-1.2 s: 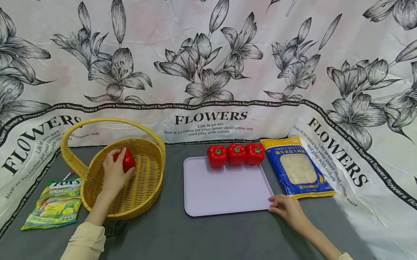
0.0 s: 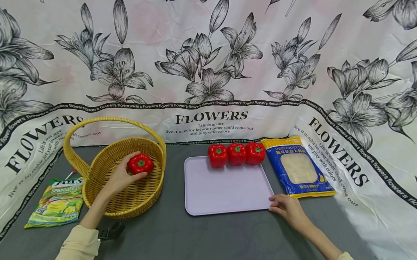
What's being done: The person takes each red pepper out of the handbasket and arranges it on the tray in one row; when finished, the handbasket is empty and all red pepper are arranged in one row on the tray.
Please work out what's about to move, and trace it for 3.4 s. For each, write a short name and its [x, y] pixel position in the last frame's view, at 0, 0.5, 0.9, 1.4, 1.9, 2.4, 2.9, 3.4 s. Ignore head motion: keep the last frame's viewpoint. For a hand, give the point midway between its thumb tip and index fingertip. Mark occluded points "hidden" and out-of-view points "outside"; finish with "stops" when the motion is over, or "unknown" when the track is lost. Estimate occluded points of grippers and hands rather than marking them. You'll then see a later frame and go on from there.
red bell pepper: [140, 165] [147, 169] [147, 172] [143, 172] [160, 175] [193, 167] [198, 161] [197, 159]
left hand: [147, 162] [151, 165] [149, 167] [145, 166] [163, 169] [196, 162] [202, 156] [202, 154]

